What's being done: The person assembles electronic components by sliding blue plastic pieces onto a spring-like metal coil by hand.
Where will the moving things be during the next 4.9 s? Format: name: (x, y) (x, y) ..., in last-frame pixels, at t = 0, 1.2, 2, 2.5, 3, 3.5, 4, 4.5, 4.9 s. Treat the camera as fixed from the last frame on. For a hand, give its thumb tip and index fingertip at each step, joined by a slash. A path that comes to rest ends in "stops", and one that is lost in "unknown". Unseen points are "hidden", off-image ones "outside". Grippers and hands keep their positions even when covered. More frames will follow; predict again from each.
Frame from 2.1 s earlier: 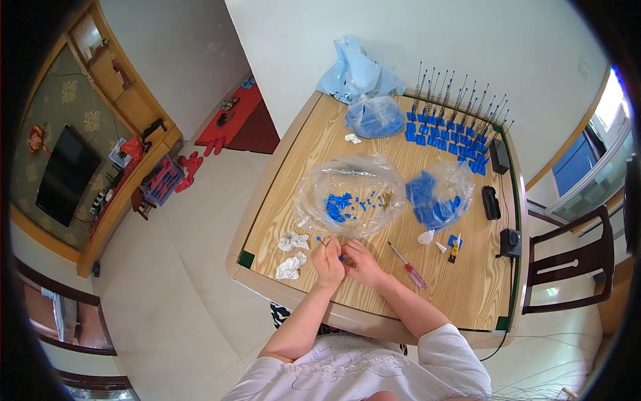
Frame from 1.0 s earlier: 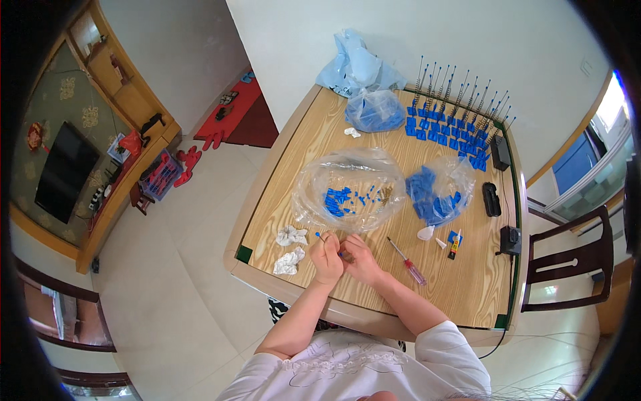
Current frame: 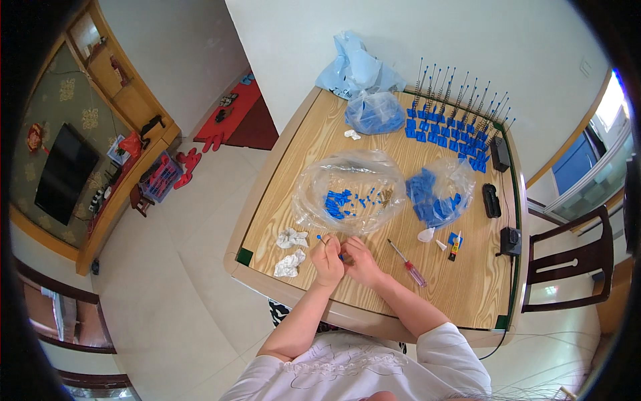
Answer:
coiled metal antenna with blue clip base: (332, 249) (335, 231) (281, 198) (289, 198) (296, 199) (301, 195) stops
left hand: (330, 238)/(334, 252) (330, 230)/(332, 218) (296, 243)/(305, 231) (298, 248)/(312, 240) (302, 247)/(314, 241) (302, 246)/(308, 238) (306, 247)/(317, 245) stops
right hand: (338, 262)/(341, 254) (340, 258)/(343, 251) (318, 235)/(321, 236) (306, 211)/(301, 208) (299, 222)/(296, 223) (300, 227)/(301, 226) (300, 234)/(301, 232) (300, 230)/(300, 230) (300, 234)/(303, 235)

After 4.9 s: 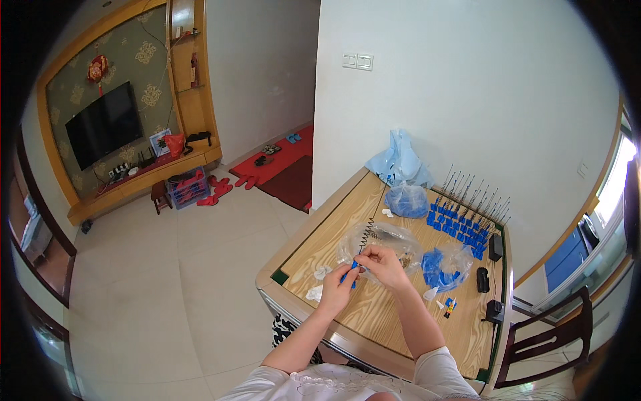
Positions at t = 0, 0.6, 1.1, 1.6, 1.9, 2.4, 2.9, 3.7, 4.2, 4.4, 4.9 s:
coiled metal antenna with blue clip base: (366, 235) (376, 236) (381, 239) (373, 246) (370, 255) (386, 266) (388, 265) (379, 269) (380, 269) (384, 267) (379, 270)
left hand: (356, 269)/(362, 269) (361, 273)/(365, 273) (360, 277)/(364, 278) (358, 285)/(361, 288) (358, 291)/(359, 296) (370, 304)/(370, 308) (369, 301)/(369, 308) (366, 299)/(364, 309) stops
right hand: (358, 257)/(358, 260) (369, 251)/(367, 249) (374, 249)/(371, 248) (369, 256)/(365, 256) (370, 259)/(362, 259) (393, 253)/(385, 264) (398, 251)/(392, 264) unknown

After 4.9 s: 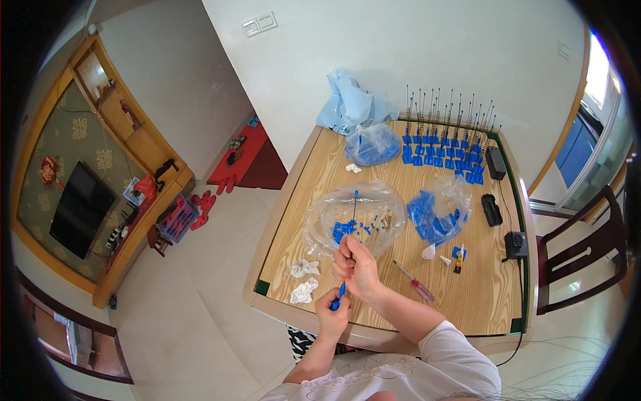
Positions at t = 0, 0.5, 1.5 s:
coiled metal antenna with blue clip base: (351, 252) (350, 253) (314, 244)
left hand: (347, 292)/(347, 304) (346, 292)/(346, 304) (323, 281)/(325, 289)

